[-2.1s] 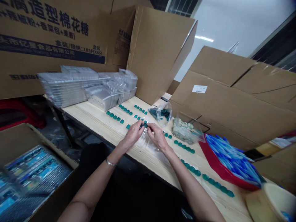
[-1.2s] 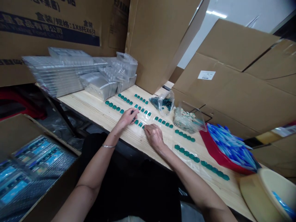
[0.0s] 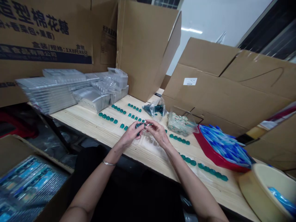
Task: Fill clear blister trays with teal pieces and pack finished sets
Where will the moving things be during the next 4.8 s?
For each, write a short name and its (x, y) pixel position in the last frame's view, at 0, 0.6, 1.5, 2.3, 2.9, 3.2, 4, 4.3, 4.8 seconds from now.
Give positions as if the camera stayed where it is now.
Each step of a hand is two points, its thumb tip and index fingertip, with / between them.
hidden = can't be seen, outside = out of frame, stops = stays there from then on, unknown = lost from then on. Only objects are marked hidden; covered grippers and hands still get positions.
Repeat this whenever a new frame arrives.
handful of teal pieces: (138, 126) (136, 124) (140, 135) (142, 131) (142, 131) (145, 133) (142, 129) (141, 128) (142, 134)
small teal piece: (145, 125) (148, 130) (147, 137) stops
small teal piece: hidden hidden hidden hidden (149, 132) (149, 132) (153, 137) (151, 139) (151, 140)
left hand: (145, 124)/(144, 125) (142, 123)/(141, 124) (143, 137)/(143, 138) (147, 134)/(146, 132) (147, 132)/(148, 132) (148, 133)/(149, 133) (147, 130)/(148, 129) (148, 128)/(148, 128) (140, 121)/(150, 126)
right hand: (146, 127)/(146, 123) (151, 130)/(149, 127) (149, 137)/(146, 136) (148, 132)/(147, 131) (150, 133)/(147, 130) (150, 134)/(148, 130) (153, 138)/(152, 136) (151, 140)/(148, 139) (150, 132)/(147, 129)

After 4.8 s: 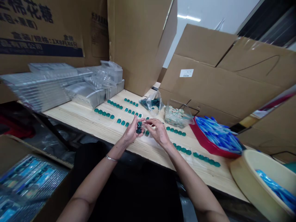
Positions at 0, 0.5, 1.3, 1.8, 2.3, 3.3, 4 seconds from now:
small teal piece: hidden (143, 123) (147, 121) (149, 124) (149, 123) (149, 125) (147, 126)
left hand: (136, 115)/(146, 120) (141, 119)/(147, 119) (147, 124)/(147, 120) (147, 125)/(148, 122) (148, 125)/(147, 125) (147, 126)/(147, 126) (145, 126)/(148, 125)
right hand: (146, 126)/(144, 123) (144, 125)/(143, 123) (148, 125)/(148, 121) (151, 126)/(148, 123) (149, 128)/(146, 124) (152, 127)/(149, 124) (150, 129)/(148, 125)

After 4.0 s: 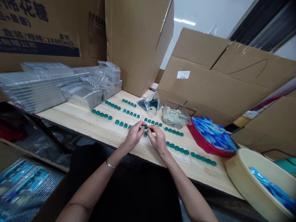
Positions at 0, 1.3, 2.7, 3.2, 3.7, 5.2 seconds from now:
handful of teal pieces: (140, 128) (137, 129) (140, 129) (141, 129) (146, 132) (143, 131)
small teal piece: (146, 126) (150, 135) (154, 137) hidden hidden (156, 137)
small teal piece: hidden hidden hidden hidden (152, 129) (159, 137)
left hand: (144, 127)/(146, 125) (135, 120)/(138, 121) (139, 121)/(141, 122) (139, 121)/(143, 122) (152, 132)/(152, 130) (146, 126)/(147, 125)
right hand: (149, 129)/(146, 126) (148, 133)/(147, 130) (154, 136)/(152, 138) (143, 134)/(142, 130) (153, 132)/(153, 128) (160, 137)/(158, 136)

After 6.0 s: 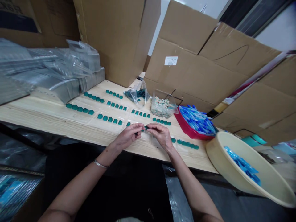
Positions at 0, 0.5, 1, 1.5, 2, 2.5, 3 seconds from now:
handful of teal pieces: hidden hidden (133, 127) (144, 127) hidden hidden hidden
left hand: (142, 128)/(144, 126) (143, 129)/(144, 127) (134, 120)/(137, 120) (142, 122)/(143, 115) (119, 114)/(118, 109) (109, 113)/(110, 112) (98, 105)/(96, 99)
right hand: (148, 131)/(148, 127) (147, 130)/(146, 129) (146, 132)/(143, 130) (147, 121)/(144, 117) (137, 100)/(137, 103) (177, 166)/(173, 160) (179, 159)/(176, 149)

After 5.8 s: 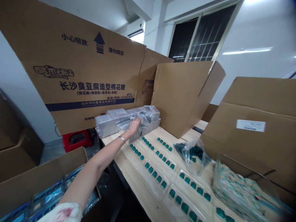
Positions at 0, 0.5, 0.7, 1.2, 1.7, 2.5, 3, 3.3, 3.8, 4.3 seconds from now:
small stack of clear blister trays: (118, 113) (118, 114) (119, 116) (159, 155) (172, 192) (162, 195) (146, 169) (150, 179) (155, 172) (157, 175)
clear blister tray: hidden hidden hidden hidden hidden hidden (185, 193) (181, 143) hidden hidden
left hand: (141, 123)/(142, 122) (118, 119)/(120, 113) (116, 119)/(119, 115) (158, 171)/(151, 159) (175, 210)/(164, 193) (162, 197)/(155, 188) (150, 171)/(142, 162) (153, 178)/(146, 169) (159, 179)/(151, 170) (160, 184)/(154, 174)

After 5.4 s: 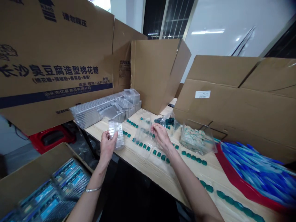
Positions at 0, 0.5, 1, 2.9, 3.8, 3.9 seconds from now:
small stack of clear blister trays: (117, 135) (120, 142) (118, 143) (119, 145) (143, 146) (143, 146)
clear blister tray: (144, 130) (147, 117) (145, 115) (147, 122) hidden hidden
left hand: (118, 132)/(113, 132) (120, 140)/(116, 139) (118, 140)/(114, 140) (120, 141)/(116, 141) (147, 155)/(141, 150) (146, 154)/(141, 149)
right hand: (153, 124)/(152, 126) (148, 126)/(148, 127) (150, 123)/(149, 124) (156, 137)/(152, 138) (148, 149)/(146, 151) (148, 149)/(146, 151)

